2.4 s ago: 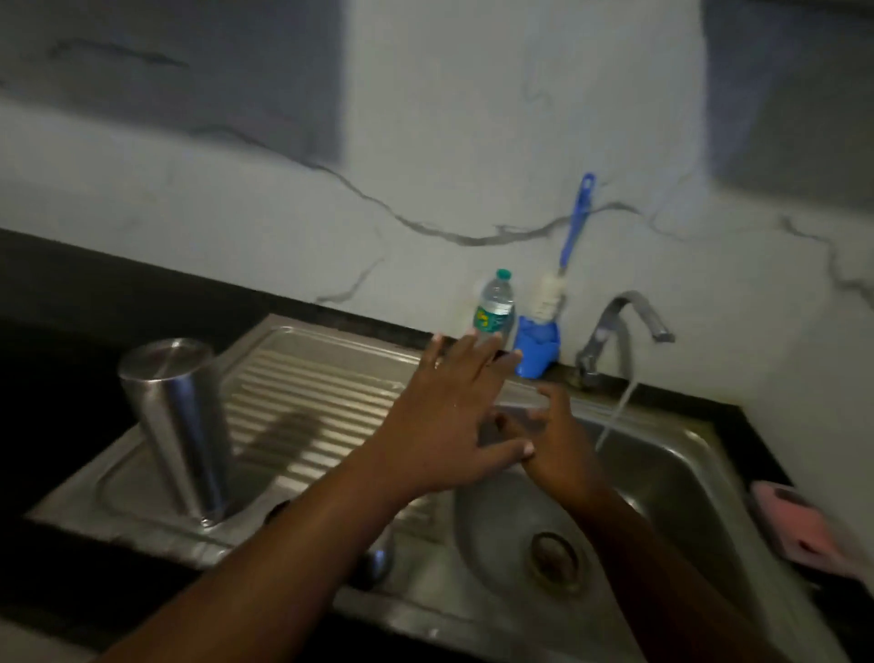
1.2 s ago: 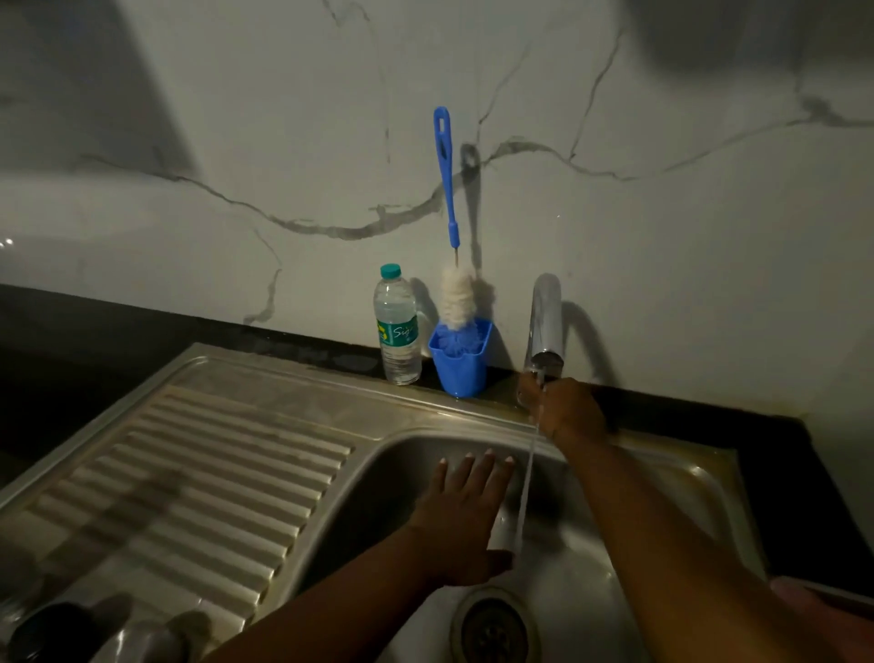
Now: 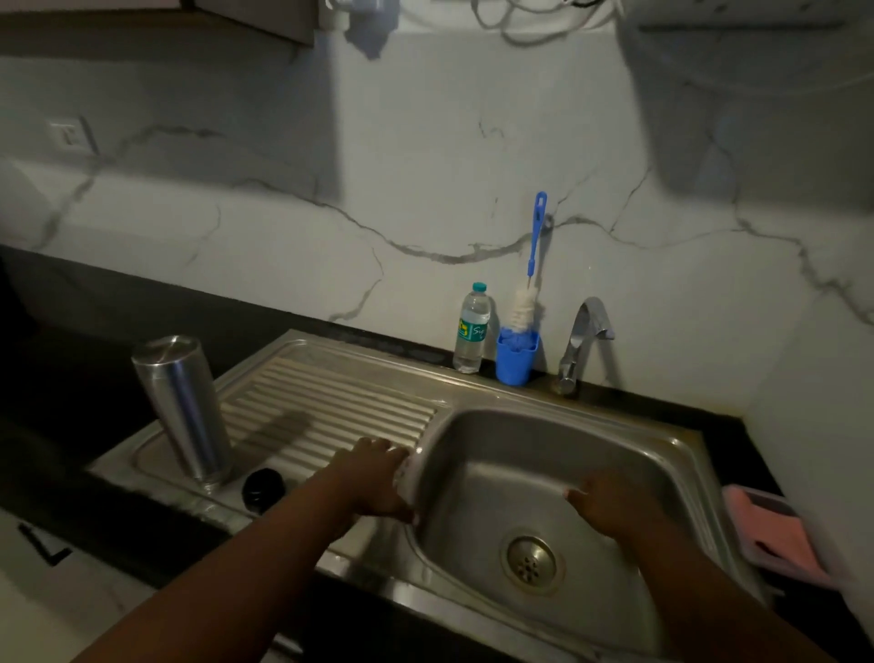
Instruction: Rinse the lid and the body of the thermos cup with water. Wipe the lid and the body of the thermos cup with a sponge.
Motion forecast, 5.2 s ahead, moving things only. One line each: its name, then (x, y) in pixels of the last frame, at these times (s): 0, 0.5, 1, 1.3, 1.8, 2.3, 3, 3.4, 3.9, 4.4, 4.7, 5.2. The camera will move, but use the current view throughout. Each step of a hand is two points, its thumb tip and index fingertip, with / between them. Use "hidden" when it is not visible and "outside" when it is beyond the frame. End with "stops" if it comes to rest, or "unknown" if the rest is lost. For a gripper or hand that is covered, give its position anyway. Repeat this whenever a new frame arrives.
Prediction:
steel thermos cup lid: hidden (336, 518) (568, 531) (666, 535) (640, 501) (633, 484) (626, 493) (618, 488) (618, 470) (593, 463) (589, 463) (597, 436)
pink sponge cloth: (776, 533) (776, 533) (776, 533) (776, 533) (731, 511) (735, 518) (745, 532) (780, 534) (821, 487) (615, 442) (606, 445) (623, 457)
left hand: (412, 516)/(407, 446) (331, 521)/(345, 488) (576, 567)/(557, 501) (679, 532)/(668, 538) (653, 497)/(642, 507) (643, 480)/(638, 490) (631, 491)/(634, 497) (625, 480)/(627, 492) (620, 459)/(626, 479) (613, 438)/(640, 451) (600, 421)/(635, 438) (612, 413)/(623, 426)
right hand: (564, 486)/(579, 479) (519, 524)/(534, 505) (687, 626)/(697, 619) (835, 619)/(823, 613) (770, 521)/(765, 527) (731, 507)/(735, 524) (730, 524)/(742, 530) (771, 486)/(784, 531) (802, 456)/(814, 495) (610, 444)/(621, 409) (604, 428)/(612, 398) (619, 425)/(610, 407)

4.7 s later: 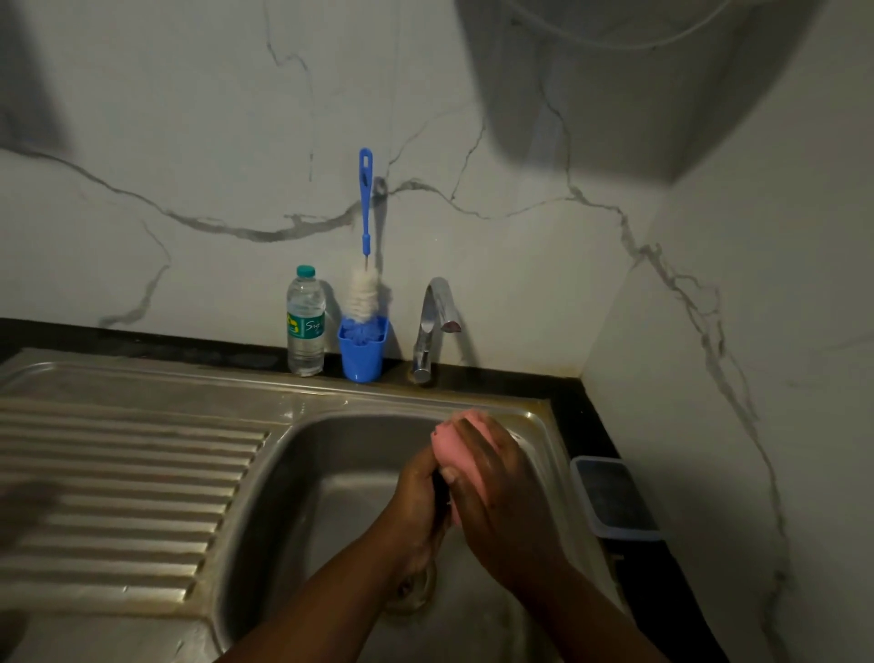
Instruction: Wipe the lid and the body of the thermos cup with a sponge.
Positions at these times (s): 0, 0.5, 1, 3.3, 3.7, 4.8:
steel thermos cup lid: (441, 492) (449, 454) (455, 453) (453, 438) (445, 422) (470, 364)
pink sponge cloth: (462, 451) (480, 457) (485, 452) (480, 441) (466, 423) (497, 356)
left hand: (449, 439)/(488, 453) (461, 429)/(476, 434) (444, 427)/(473, 442) (454, 397)/(480, 426) (444, 364)/(463, 388) (487, 304)/(499, 319)
right hand: (451, 460)/(459, 413) (470, 445)/(459, 423) (476, 435)/(480, 429) (473, 427)/(466, 410) (462, 414)/(471, 370) (503, 347)/(511, 310)

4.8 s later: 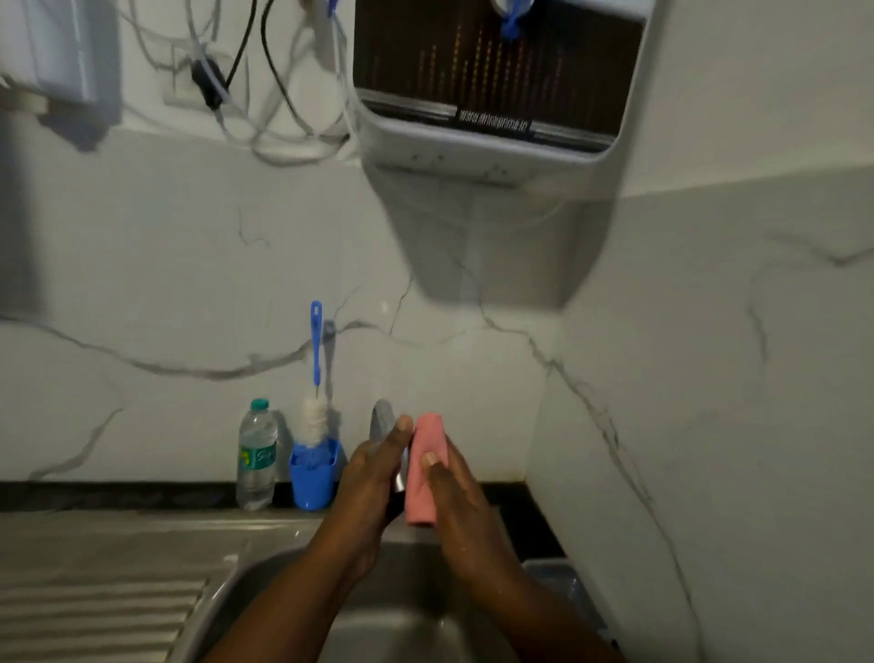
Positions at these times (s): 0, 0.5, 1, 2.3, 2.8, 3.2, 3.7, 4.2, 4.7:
steel thermos cup lid: (402, 476) (416, 434) (422, 391) (410, 501) (399, 523) (394, 553) (392, 610) (399, 612) (369, 595)
pink sponge cloth: (426, 466) (446, 421) (451, 416) (449, 493) (415, 541) (400, 608) outside (419, 647) (398, 617)
left hand: (409, 425)/(425, 435) (416, 401)/(428, 415) (401, 339)/(451, 383) (407, 449)/(412, 474) (401, 500)/(436, 535) (416, 538)/(409, 545) (411, 582)/(418, 614) (406, 598)/(423, 628) (390, 571)/(395, 598)
right hand: (427, 458)/(431, 427) (439, 411)/(423, 409) (448, 426)/(452, 371) (454, 473)/(435, 482) (418, 544)/(415, 536) (405, 562)/(389, 551) (383, 657)/(382, 619) (402, 652)/(385, 637) (372, 635)/(365, 610)

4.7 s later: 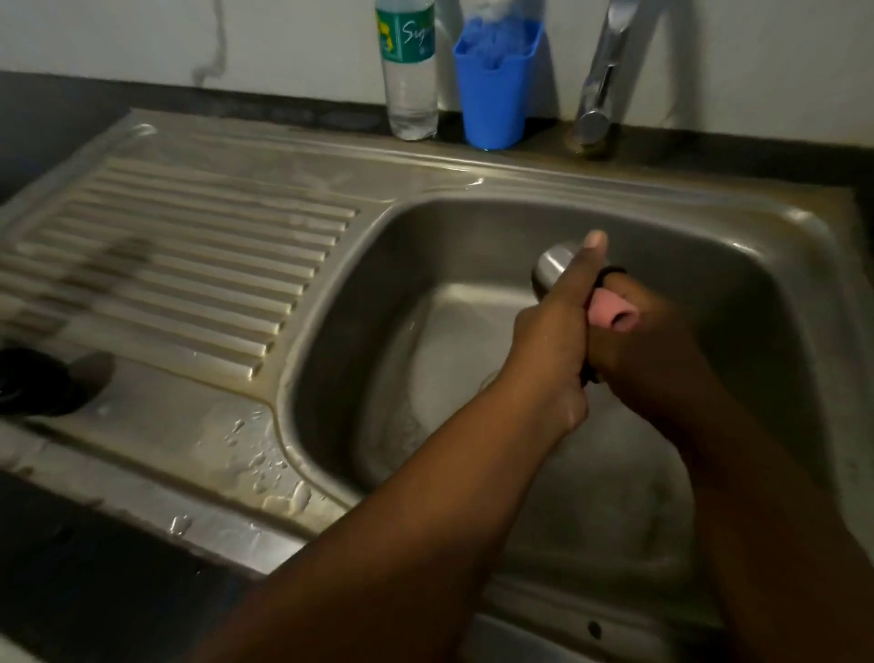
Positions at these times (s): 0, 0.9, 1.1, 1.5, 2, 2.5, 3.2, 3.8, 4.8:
steel thermos cup lid: (564, 271) (581, 264) (608, 250) (604, 263) (633, 234) (614, 234) (607, 236) (539, 252) (545, 291)
pink sponge cloth: (610, 310) (593, 312) (639, 301) (621, 304) (649, 296) (626, 276) (631, 294) (693, 255) (646, 245)
left hand: (615, 235)/(602, 286) (642, 220)/(637, 274) (645, 228)/(660, 295) (620, 207)/(649, 306) (646, 244)/(652, 251) (625, 203)/(655, 289) (627, 213)/(651, 269) (565, 256)/(527, 203) (492, 226)/(552, 247)
right hand: (561, 322)/(554, 287) (565, 325)/(557, 313) (604, 294)/(582, 293) (586, 284)/(568, 286) (681, 227)/(594, 244) (582, 247)/(570, 272) (638, 233)/(586, 255) (719, 215)/(677, 224) (624, 256)/(599, 222)

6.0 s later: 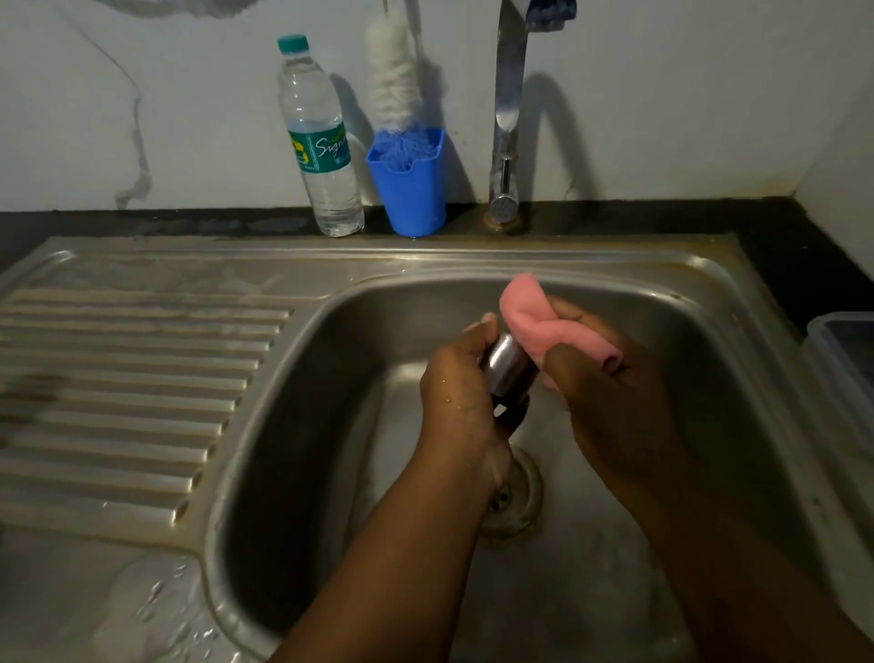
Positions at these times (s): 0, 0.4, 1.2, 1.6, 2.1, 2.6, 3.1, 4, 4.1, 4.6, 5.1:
steel thermos cup lid: (508, 369) (509, 343) (439, 354) (230, 491) (52, 549) (57, 576) stops
black thermos stopper: hidden hidden outside outside outside outside outside (490, 368) (479, 367) (467, 357) (463, 354)
pink sponge cloth: (553, 328) (572, 344) (518, 357) (402, 424) (59, 564) outside outside (528, 339) (515, 347) (490, 348) (489, 348)
left hand: (505, 324)/(511, 330) (479, 294)/(505, 329) (504, 336)/(467, 338) (256, 548)/(187, 486) (2, 643)/outside outside outside (483, 341)/(517, 342) (488, 310)/(521, 328) (434, 307)/(498, 336) (415, 314)/(479, 335)
right hand: (527, 338)/(508, 310) (563, 319)/(543, 330) (485, 369)/(473, 332) (372, 465)/(389, 395) (61, 597)/(12, 535) outside outside/(47, 519) (523, 360)/(492, 294) (506, 363)/(483, 298) (480, 357)/(462, 297) (480, 364)/(457, 305)

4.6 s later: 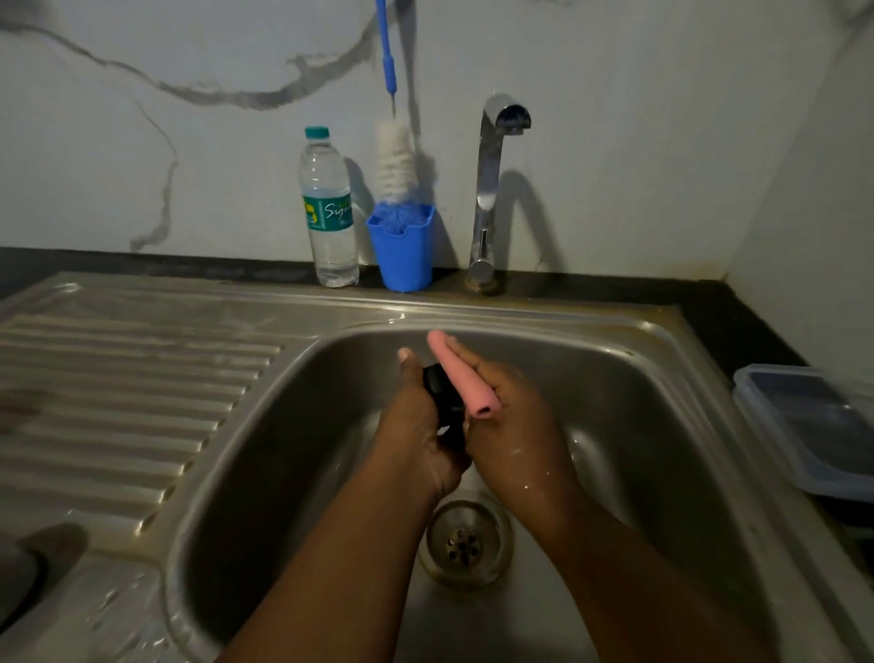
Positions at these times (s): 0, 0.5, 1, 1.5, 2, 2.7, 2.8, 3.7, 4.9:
black thermos stopper: (444, 396) (440, 393) (455, 383) (441, 368) (442, 362) (447, 354) (430, 355) (421, 373) (485, 396)
pink sponge cloth: (463, 375) (462, 376) (487, 372) (488, 367) (493, 367) (490, 354) (489, 354) (470, 361) (510, 357)
left hand: (416, 340)/(472, 372) (399, 346)/(455, 371) (440, 339)/(478, 361) (403, 354)/(448, 370) (429, 337)/(464, 360) (427, 316)/(466, 338) (403, 323)/(462, 343) (386, 337)/(418, 345) (495, 349)/(499, 372)
right hand: (453, 382)/(441, 328) (453, 391)/(436, 337) (473, 378)/(466, 330) (474, 376)/(468, 327) (476, 381)/(470, 331) (469, 372)/(472, 311) (471, 377)/(473, 307) (473, 390)/(466, 313) (497, 368)/(492, 314)

